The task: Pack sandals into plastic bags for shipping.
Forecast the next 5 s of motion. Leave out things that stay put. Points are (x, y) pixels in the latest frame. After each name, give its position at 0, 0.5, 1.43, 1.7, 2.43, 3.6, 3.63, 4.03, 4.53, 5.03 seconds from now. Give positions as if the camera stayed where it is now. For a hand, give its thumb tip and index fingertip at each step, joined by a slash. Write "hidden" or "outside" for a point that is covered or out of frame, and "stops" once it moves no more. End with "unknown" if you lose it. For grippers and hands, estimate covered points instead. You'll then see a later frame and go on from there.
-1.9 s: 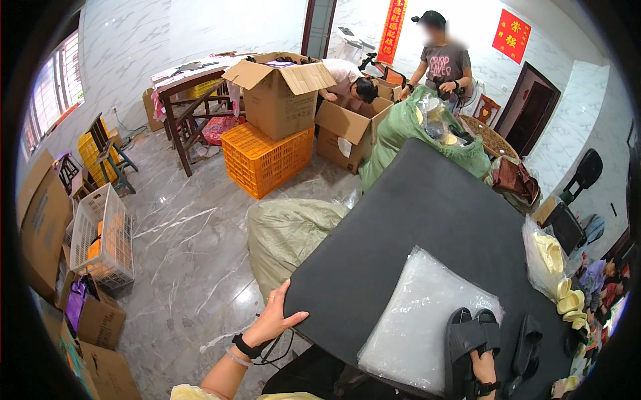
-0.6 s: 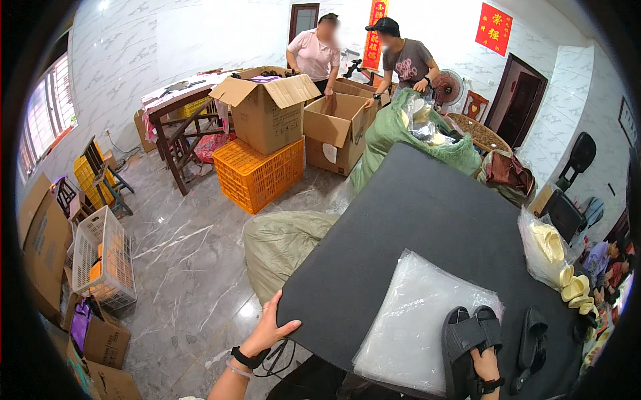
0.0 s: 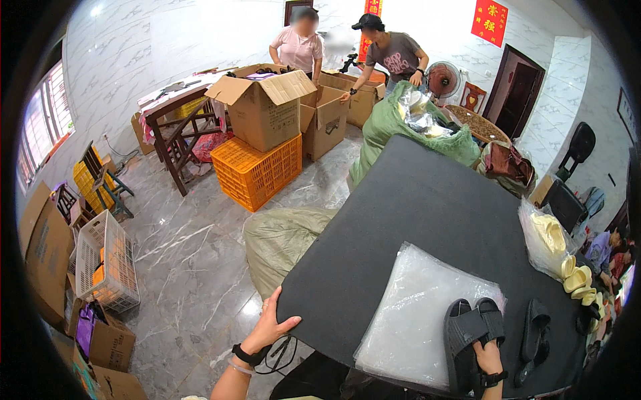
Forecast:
pair of black sandals: (472, 333) (471, 333) (473, 333) (473, 331) (473, 330) (475, 328) (477, 328) (477, 326) (483, 324) (480, 319)
green woven sack: (406, 131) (406, 131) (406, 131) (406, 131) (406, 131) (406, 131) (406, 131) (406, 131) (339, 96) (340, 97)
left hand: (300, 321)/(278, 288) (299, 320)/(277, 286) (283, 288)/(271, 250) (343, 333)/(333, 311) (323, 316)/(310, 292) (317, 98)/(283, 81) (321, 100)/(286, 84) unknown
right hand: (476, 344)/(489, 333) (475, 342)/(484, 335) (477, 341)/(489, 330) (477, 340)/(490, 329) (479, 340)/(489, 331) (481, 344)/(487, 333) (481, 345)/(487, 335) (485, 356)/(486, 351) (488, 356)/(489, 350) (484, 337)/(486, 331)

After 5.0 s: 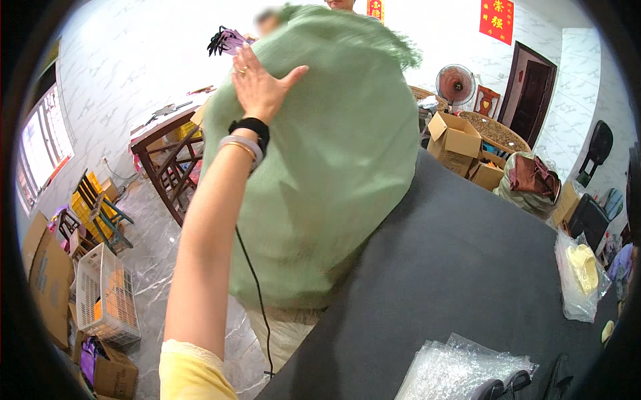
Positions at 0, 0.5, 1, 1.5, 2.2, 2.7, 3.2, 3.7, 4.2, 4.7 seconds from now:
pair of black sandals: (503, 389) outside (493, 398) outside hidden outside outside outside (543, 399) hidden
green woven sack: (312, 160) (268, 266) outside (235, 372) (258, 337) outside (375, 367) (436, 346) (349, 363) (281, 308)
left hand: (301, 74)/(242, 52) (187, 183)/(184, 169) outside (397, 366)/(399, 347) (413, 370)/(412, 357) (383, 381)/(378, 374) (339, 218)/(332, 198) (419, 279)/(420, 261) (413, 320)/(410, 310) (419, 325)/(410, 318)
right hand: outside/(507, 399) outside outside/(503, 398) outside outside outside (488, 397)/(498, 393) outside (538, 391)/(542, 393) outside

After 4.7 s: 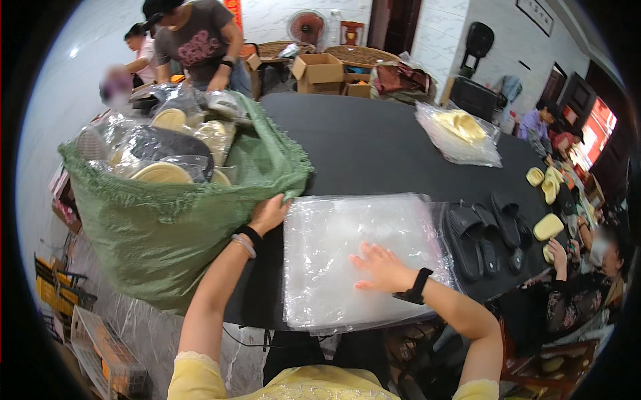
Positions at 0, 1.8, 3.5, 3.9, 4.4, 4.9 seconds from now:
green woven sack: (178, 205) (158, 215) (157, 219) (145, 230) (159, 199) (164, 228)
left hand: (290, 200)/(284, 200) (306, 228)/(305, 214) (292, 249)/(282, 229) (120, 291)/(124, 291) (160, 261)/(167, 269) (159, 285)/(154, 285)
right hand: (359, 286)/(355, 257) (171, 190)/(184, 173) (233, 196)/(228, 182) (226, 191)/(219, 173) (305, 148)/(308, 150) (298, 295)/(297, 294)

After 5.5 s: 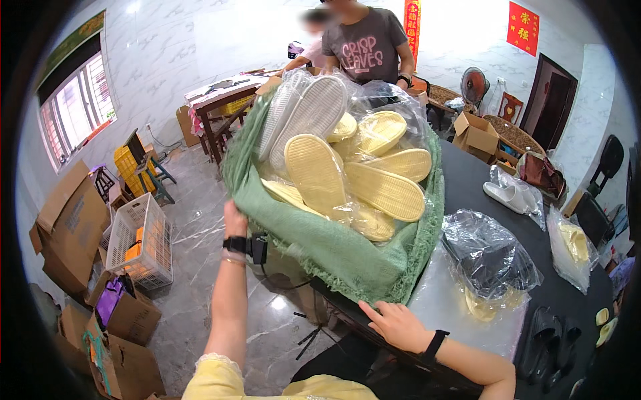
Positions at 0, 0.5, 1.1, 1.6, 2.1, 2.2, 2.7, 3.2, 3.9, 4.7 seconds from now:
green woven sack: (330, 200) (327, 193) (330, 196) (338, 193) (344, 201) (348, 198) (348, 197) (330, 189) (328, 184) (316, 158)
bagged pair of yellow sandals: (381, 195) (381, 195) (381, 195) (372, 203) (518, 260) (513, 266) (527, 225) (514, 231) stops
bagged pair of light grey sandals: (301, 115) (301, 115) (301, 115) (301, 115) (301, 115) (301, 115) (301, 115) (301, 115) (370, 119) (483, 197)
left hand: (245, 206)/(247, 197) (267, 216)/(253, 198) (307, 273)/(315, 265) (357, 293)/(354, 264) (349, 281)/(357, 268) (351, 280)/(359, 268) (348, 281)/(355, 267) (354, 286)/(359, 270) (356, 284)/(361, 264) (269, 253)/(231, 237)
right hand: (370, 327)/(357, 307) (386, 305)/(378, 285) (384, 268)/(382, 264) (395, 218)/(402, 203) (526, 301)/(532, 277) (514, 311)/(518, 290) (519, 254)/(529, 229) (324, 198)/(369, 139) (415, 148)/(423, 131) (409, 241)/(413, 198)

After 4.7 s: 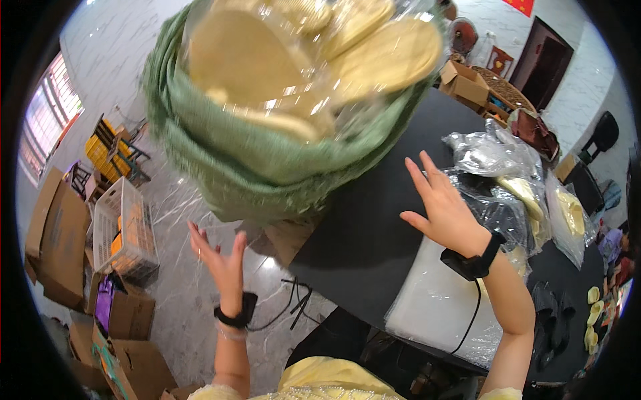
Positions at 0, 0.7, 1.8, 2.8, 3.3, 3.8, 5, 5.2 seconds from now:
green woven sack: (285, 115) (294, 147) (297, 146) (336, 135) (336, 135) (296, 144) stops
bagged pair of yellow sandals: (376, 45) (376, 45) (376, 45) (406, 152) (513, 124) (469, 164) stops
left hand: (242, 236)/(197, 222) (267, 241)/(244, 226) (278, 219)/(260, 209) (308, 175)/(298, 167) (297, 177)/(273, 137) (307, 139)/(334, 74) unknown
right hand: (407, 215)/(413, 162) (364, 176)/(355, 138) (413, 185)/(413, 179) (413, 151)/(433, 136) (536, 153)/(543, 148) (439, 231)/(448, 203) (475, 349)/(478, 336) (477, 340)/(478, 330)

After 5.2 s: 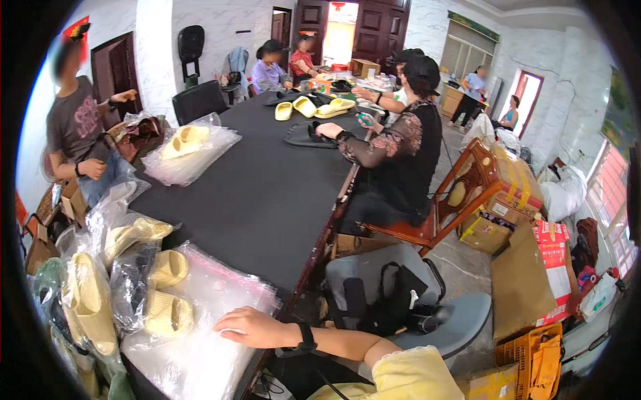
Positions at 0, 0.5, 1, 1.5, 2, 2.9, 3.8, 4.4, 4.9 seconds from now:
right hand: (226, 342)/(218, 336) (224, 332)/(219, 330) (227, 317)/(224, 312) (230, 322)/(230, 318) (232, 329)/(230, 325) (227, 336)/(222, 335) (225, 336)/(218, 333) (208, 339)/(207, 338) (211, 336)/(210, 336)

